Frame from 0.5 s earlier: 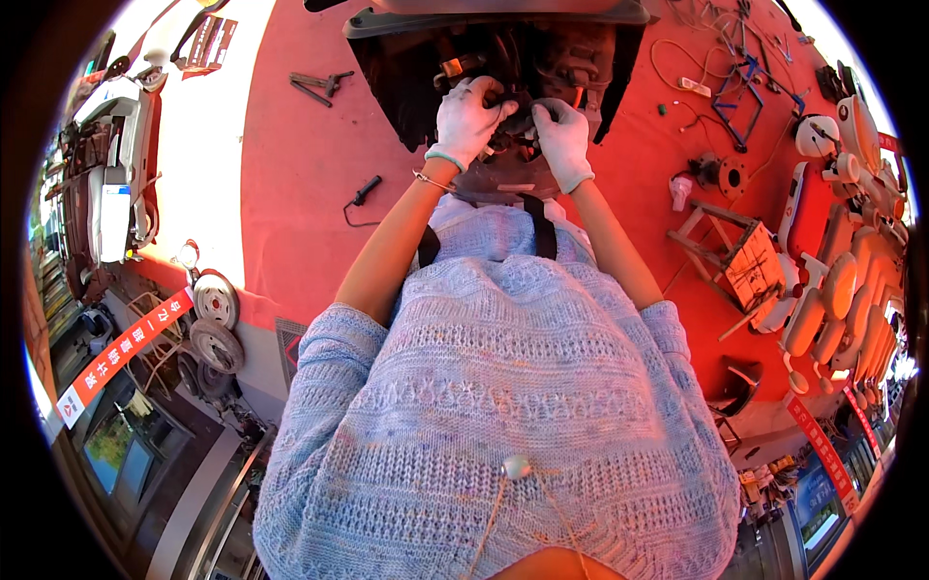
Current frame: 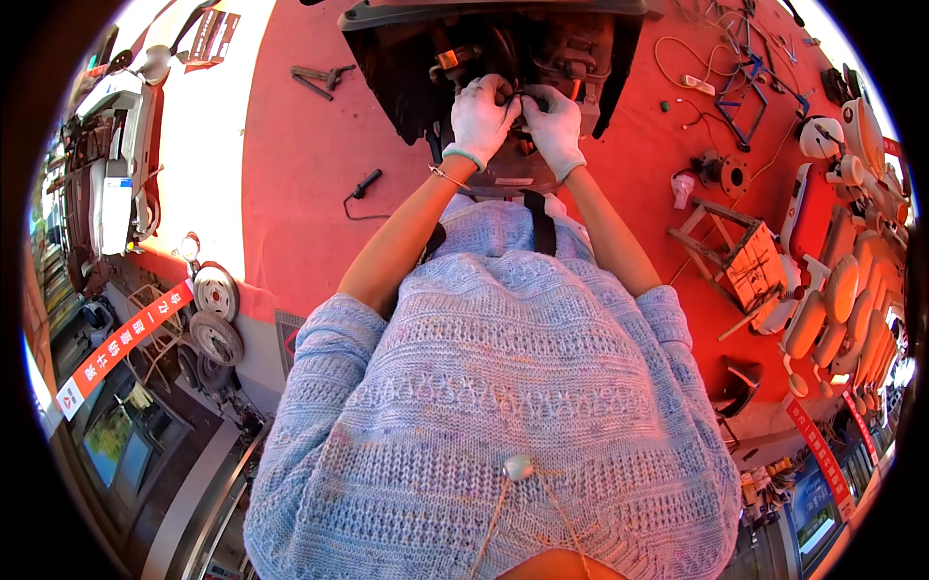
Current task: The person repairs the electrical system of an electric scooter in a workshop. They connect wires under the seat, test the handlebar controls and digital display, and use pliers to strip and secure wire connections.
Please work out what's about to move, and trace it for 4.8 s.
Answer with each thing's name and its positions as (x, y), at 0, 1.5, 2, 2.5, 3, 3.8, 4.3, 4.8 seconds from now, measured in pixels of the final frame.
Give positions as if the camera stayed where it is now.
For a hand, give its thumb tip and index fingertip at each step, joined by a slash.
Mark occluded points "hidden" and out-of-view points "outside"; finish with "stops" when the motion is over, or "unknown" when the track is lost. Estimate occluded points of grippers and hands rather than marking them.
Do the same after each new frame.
thin black tie wire: (518, 94) (550, 108) (548, 106) (577, 80) (610, 119) (559, 149) (550, 139) (561, 97)
left hand: (520, 99)/(506, 89) (510, 101)/(514, 85) (496, 99)/(491, 89) (526, 110)/(534, 76) (604, 132)/(604, 125) (552, 84)/(567, 110) (505, 70)/(525, 70) (496, 94)/(487, 78)
right hand: (524, 96)/(524, 90) (541, 110)/(550, 112) (540, 111)/(550, 103) (593, 86)/(595, 92) (637, 123)/(615, 110) (579, 159)/(552, 160) (570, 155)/(554, 150) (557, 97)/(564, 101)

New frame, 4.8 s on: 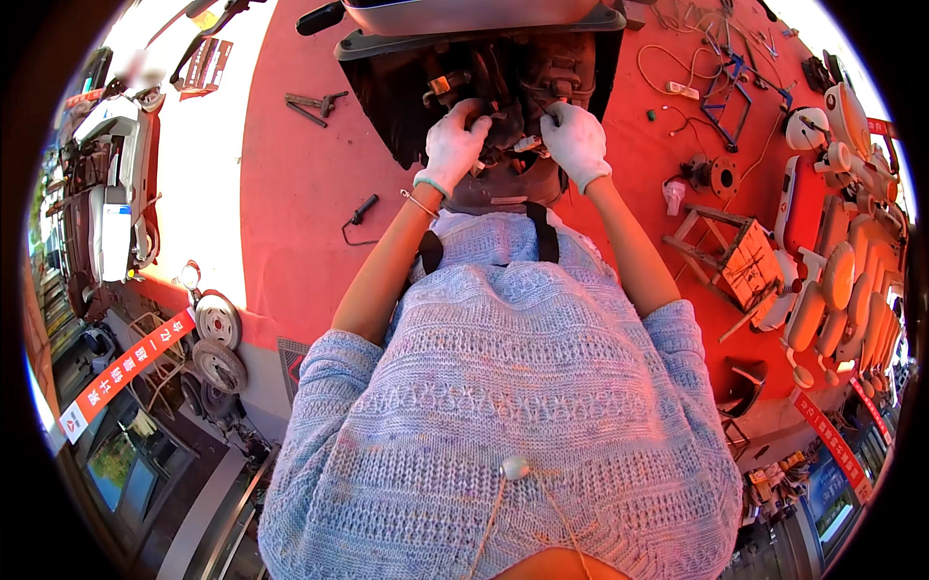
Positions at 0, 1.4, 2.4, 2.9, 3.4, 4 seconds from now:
thin black tie wire: (549, 116) (509, 103) (501, 113) (496, 118) (494, 127) (503, 128)
black wiring harness with connectors: (508, 142) (508, 142) (508, 142) (487, 142) (486, 146) (495, 149)
left hand: (487, 117)/(477, 102) (481, 102)/(482, 90) (471, 120)/(472, 113) (464, 115)/(461, 114) (470, 128)/(482, 133) (483, 121)/(494, 130)
right hand: (545, 116)/(552, 120) (523, 114)/(508, 105) (527, 111)/(523, 115) (519, 112)/(517, 116) (517, 118)/(514, 124) (520, 125)/(510, 129)

